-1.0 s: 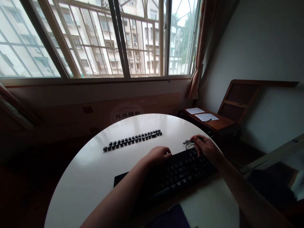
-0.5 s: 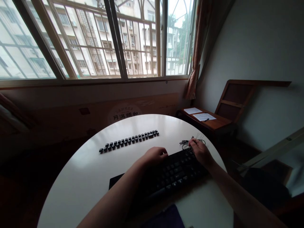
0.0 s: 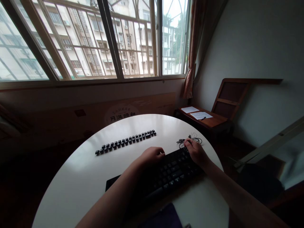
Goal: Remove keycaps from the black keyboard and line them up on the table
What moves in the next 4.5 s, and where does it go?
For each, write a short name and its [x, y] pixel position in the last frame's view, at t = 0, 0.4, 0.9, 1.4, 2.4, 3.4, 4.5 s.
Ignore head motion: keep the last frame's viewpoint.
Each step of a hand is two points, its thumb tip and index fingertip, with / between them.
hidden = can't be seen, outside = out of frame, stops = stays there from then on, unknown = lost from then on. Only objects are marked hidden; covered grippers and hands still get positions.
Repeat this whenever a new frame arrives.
wire keycap puller: [191, 142] [190, 143] [188, 144] [186, 146] [194, 142] [182, 159] [189, 152]
right hand: [185, 141]/[184, 147] [186, 141]/[184, 146] [185, 142]/[182, 145] [183, 145]/[181, 148] [189, 139]/[189, 146] [177, 160]/[171, 159] [184, 149]/[179, 149]

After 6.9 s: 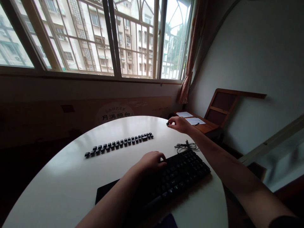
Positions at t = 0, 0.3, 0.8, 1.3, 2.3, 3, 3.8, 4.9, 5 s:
wire keycap puller: hidden hidden hidden hidden hidden hidden [188, 136] [190, 146] [191, 145]
black keycap: [168, 124] [160, 130] [155, 136] stops
right hand: [169, 126]/[169, 125] [160, 132]/[161, 131] [156, 137]/[155, 136] [156, 138]/[154, 136] [156, 138]/[152, 134] [156, 139]/[152, 136] [191, 127]/[182, 134] [189, 144]/[188, 149] [189, 143]/[188, 149]

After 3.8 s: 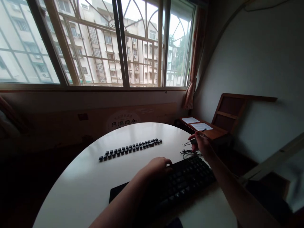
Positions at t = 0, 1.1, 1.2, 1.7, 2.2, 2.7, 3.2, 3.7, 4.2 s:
wire keycap puller: [193, 141] [196, 151] [197, 150] [197, 149] [197, 150] [197, 150] [195, 151] [199, 152] [205, 150]
right hand: [196, 133]/[188, 139] [194, 149]/[194, 153] [194, 148]/[194, 154] [194, 149]/[194, 154] [194, 150]/[194, 156] [194, 150]/[193, 154] [192, 152]/[192, 157] [194, 152]/[195, 158] [198, 148]/[198, 155]

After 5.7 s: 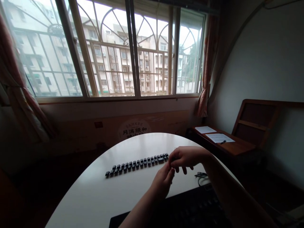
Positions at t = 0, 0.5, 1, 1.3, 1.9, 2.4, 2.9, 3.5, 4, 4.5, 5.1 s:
wire keycap puller: [172, 161] [171, 161] [171, 157] hidden hidden hidden hidden hidden hidden hidden [197, 155]
black keycap: [170, 167] [170, 167] [170, 164] [166, 162] [167, 160] [177, 150] [175, 155] stops
left hand: [175, 169]/[176, 170] [173, 167]/[172, 172] [171, 163]/[171, 170] [167, 161]/[167, 168] [168, 161]/[166, 169] [179, 180]/[181, 186] [181, 190]/[184, 190] [181, 190]/[184, 190] [181, 190]/[183, 190] [181, 191]/[183, 191] [181, 193]/[182, 192]
right hand: [175, 167]/[172, 171] [171, 161]/[171, 166] [169, 149]/[170, 159] [173, 142]/[170, 147] [167, 167]/[164, 164] [177, 151]/[176, 150] [176, 158]/[175, 156] [176, 158]/[173, 156] [176, 159]/[173, 156] [175, 147]/[174, 149] [203, 144]/[191, 155]

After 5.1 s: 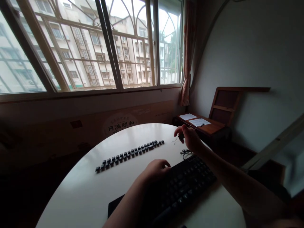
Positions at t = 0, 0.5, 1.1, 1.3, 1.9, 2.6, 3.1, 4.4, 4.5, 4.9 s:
wire keycap puller: [180, 136] [198, 145] [200, 146] [199, 147] [199, 154] [211, 148] [161, 142] [155, 140] [156, 142] [157, 145]
black keycap: hidden hidden hidden hidden hidden [204, 154] [165, 153] [155, 147] [155, 147] [156, 149]
left hand: [170, 170]/[171, 169] [170, 168]/[171, 168] [171, 166]/[171, 167] [171, 167]/[171, 167] [170, 167]/[172, 168] [170, 165]/[170, 167] [162, 151]/[165, 156] [155, 147]/[155, 153] [155, 146]/[155, 153] [157, 146]/[157, 152]
right hand: [184, 125]/[175, 137] [196, 146]/[194, 150] [197, 146]/[196, 152] [196, 147]/[196, 153] [197, 154]/[197, 159] [205, 146]/[203, 149] [162, 147]/[164, 152] [158, 142]/[156, 145] [159, 145]/[156, 147] [158, 151]/[155, 149]

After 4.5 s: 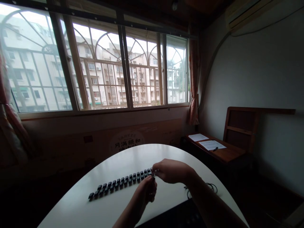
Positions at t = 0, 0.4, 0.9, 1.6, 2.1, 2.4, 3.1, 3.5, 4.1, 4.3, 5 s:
wire keycap puller: [155, 171] [156, 174] hidden hidden hidden hidden hidden [176, 159] [216, 190] [217, 187] [214, 190]
black keycap: [153, 178] [155, 180] [169, 159] [170, 167] stops
left hand: [153, 177]/[154, 186] [156, 176]/[157, 182] [168, 197]/[168, 200] [169, 208]/[171, 209] [169, 209]/[171, 210] [169, 209]/[171, 210] [169, 210]/[171, 210] [169, 211]/[171, 211] [169, 205]/[171, 206] stops
right hand: [158, 176]/[155, 177] [157, 184]/[154, 180] [169, 162]/[169, 161] [171, 169]/[169, 167] [171, 170]/[169, 167] [171, 170]/[169, 167] [169, 154]/[168, 155] [177, 148]/[172, 158] [206, 186]/[203, 183] [209, 185]/[205, 184] [210, 184]/[210, 192]

